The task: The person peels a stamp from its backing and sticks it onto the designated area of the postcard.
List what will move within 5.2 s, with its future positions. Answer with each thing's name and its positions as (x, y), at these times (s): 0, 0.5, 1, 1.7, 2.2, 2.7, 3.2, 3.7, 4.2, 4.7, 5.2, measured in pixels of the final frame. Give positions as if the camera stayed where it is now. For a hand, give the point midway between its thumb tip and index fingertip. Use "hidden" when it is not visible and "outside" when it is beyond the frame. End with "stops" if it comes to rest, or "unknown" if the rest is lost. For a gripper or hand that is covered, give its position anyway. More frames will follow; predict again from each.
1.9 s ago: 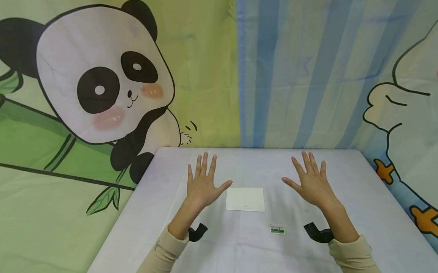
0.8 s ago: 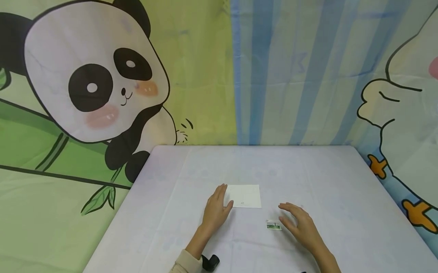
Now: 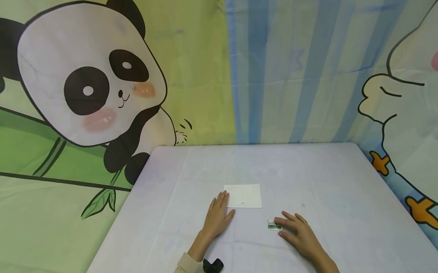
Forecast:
small green picture stamp: (274, 224) (274, 224) (274, 225) (273, 223) (272, 222) (262, 218) stops
left hand: (229, 203) (230, 204) (230, 204) (235, 208) (250, 214) (257, 218) stops
right hand: (276, 229) (276, 230) (276, 231) (277, 226) (275, 221) (268, 218) stops

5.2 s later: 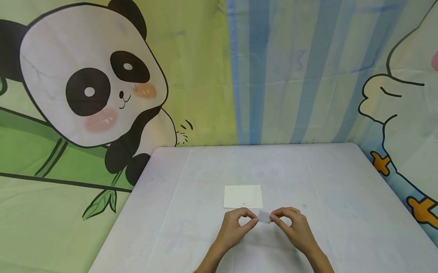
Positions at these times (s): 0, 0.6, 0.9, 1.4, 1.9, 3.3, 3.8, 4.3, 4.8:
small green picture stamp: (264, 217) (263, 219) (263, 219) (263, 219) (262, 218) (258, 215) (257, 215) (260, 212) (259, 209)
clear stamp backing film: hidden hidden hidden hidden hidden hidden (261, 214) (264, 211) (273, 206)
left hand: (257, 221) (262, 225) (262, 225) (262, 225) (262, 224) (257, 218) (257, 217) (257, 215) (253, 212)
right hand: (269, 218) (261, 219) (260, 220) (259, 220) (261, 217) (259, 219) (261, 217) (266, 212) (279, 206)

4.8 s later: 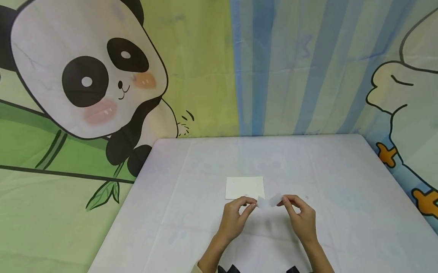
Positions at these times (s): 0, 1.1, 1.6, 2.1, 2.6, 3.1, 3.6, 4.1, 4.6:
small green picture stamp: (261, 202) (255, 196) (255, 197) (259, 198) (261, 200) (260, 200) (261, 201) (258, 201) (259, 188)
clear stamp backing film: (275, 200) (310, 207) stops
left hand: (255, 205) (249, 200) (249, 201) (252, 203) (253, 203) (250, 197) (252, 202) (249, 201) (251, 186)
right hand: (281, 200) (319, 208) (314, 204) (273, 199) (268, 201) (267, 203) (267, 202) (265, 202) (265, 187)

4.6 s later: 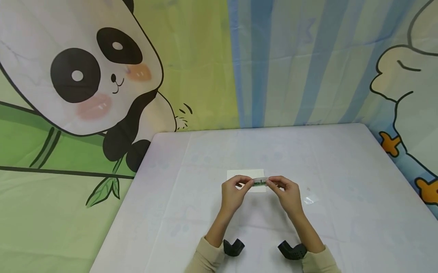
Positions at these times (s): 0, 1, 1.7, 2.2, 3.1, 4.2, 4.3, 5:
small green picture stamp: (259, 182) (256, 173) stops
left hand: (251, 181) (248, 172) stops
right hand: (266, 181) (262, 173) stops

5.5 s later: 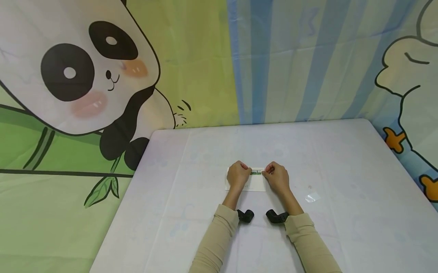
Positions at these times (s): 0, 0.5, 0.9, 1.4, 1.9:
left hand: (247, 170) (245, 168) (245, 169) (231, 165) (231, 178)
right hand: (264, 172) (264, 173) (264, 173) (260, 169) (244, 176)

